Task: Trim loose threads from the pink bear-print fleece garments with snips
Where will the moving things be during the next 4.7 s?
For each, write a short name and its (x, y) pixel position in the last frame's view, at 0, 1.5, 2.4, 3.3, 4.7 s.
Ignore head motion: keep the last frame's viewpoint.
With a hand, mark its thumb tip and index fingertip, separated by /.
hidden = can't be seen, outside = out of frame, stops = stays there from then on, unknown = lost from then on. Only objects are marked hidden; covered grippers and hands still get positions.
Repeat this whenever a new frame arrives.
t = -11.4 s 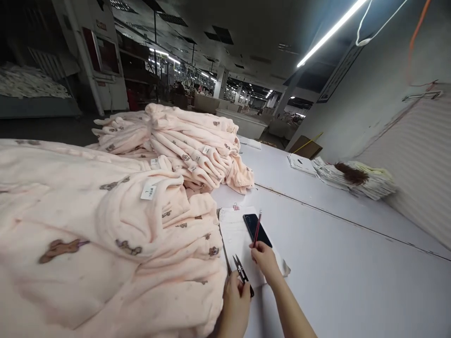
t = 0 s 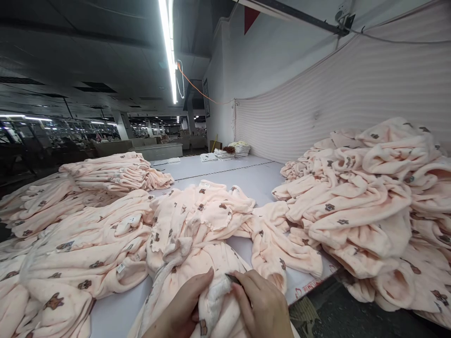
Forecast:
black thread snips: (236, 282) (241, 309) (283, 328) (253, 328) (244, 314)
pink bear-print fleece garment: (204, 263) (209, 270) (208, 282) (204, 279) (200, 275)
left hand: (216, 269)/(218, 293) (217, 298)/(205, 311) (193, 269)/(192, 276) (216, 315)/(220, 315) (208, 300)/(218, 285)
right hand: (237, 288)/(230, 276) (242, 312)/(232, 301) (264, 323)/(266, 330) (244, 325)/(238, 320) (235, 316)/(231, 304)

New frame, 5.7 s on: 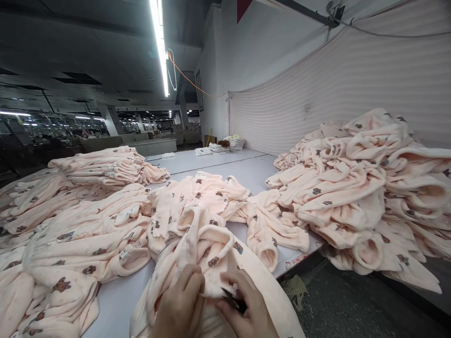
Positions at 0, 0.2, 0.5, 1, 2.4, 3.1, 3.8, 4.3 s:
black thread snips: (234, 300) (257, 285) (263, 296) (243, 305) (229, 281) (233, 269) (218, 292) (252, 295)
pink bear-print fleece garment: (201, 258) (198, 259) (199, 261) (197, 258) (195, 251) (193, 252) (190, 254) (189, 252)
left hand: (199, 284)/(198, 295) (208, 279)/(201, 270) (210, 284)/(211, 294) (194, 258)/(190, 254) (204, 263)/(207, 272) (208, 271)/(213, 281) (208, 273)/(208, 270) (204, 282)/(206, 262)
right hand: (222, 301)/(223, 291) (243, 275)/(240, 288) (251, 290)/(248, 299) (232, 304)/(234, 296) (220, 281)/(218, 273) (223, 273)/(223, 260) (218, 295)/(212, 271) (243, 290)/(239, 293)

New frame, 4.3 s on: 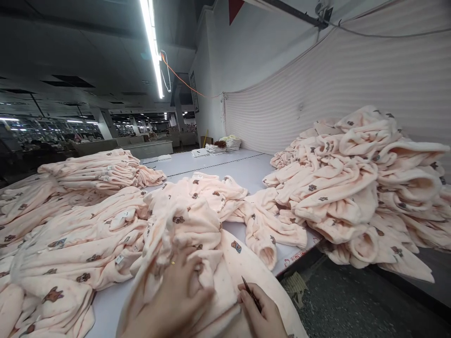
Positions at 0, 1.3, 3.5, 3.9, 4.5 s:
black thread snips: (252, 295) (226, 292) (239, 280) (234, 296) (217, 303)
pink bear-print fleece garment: (187, 253) (181, 260) (178, 259) (168, 253) (174, 257)
left hand: (203, 284)/(204, 263) (199, 288)/(204, 286) (209, 291)/(202, 293) (188, 283)/(184, 277) (183, 287)/(194, 274)
right hand: (242, 289)/(239, 293) (215, 290)/(216, 295) (237, 281)/(235, 295) (228, 300)/(225, 303) (204, 304)/(205, 296)

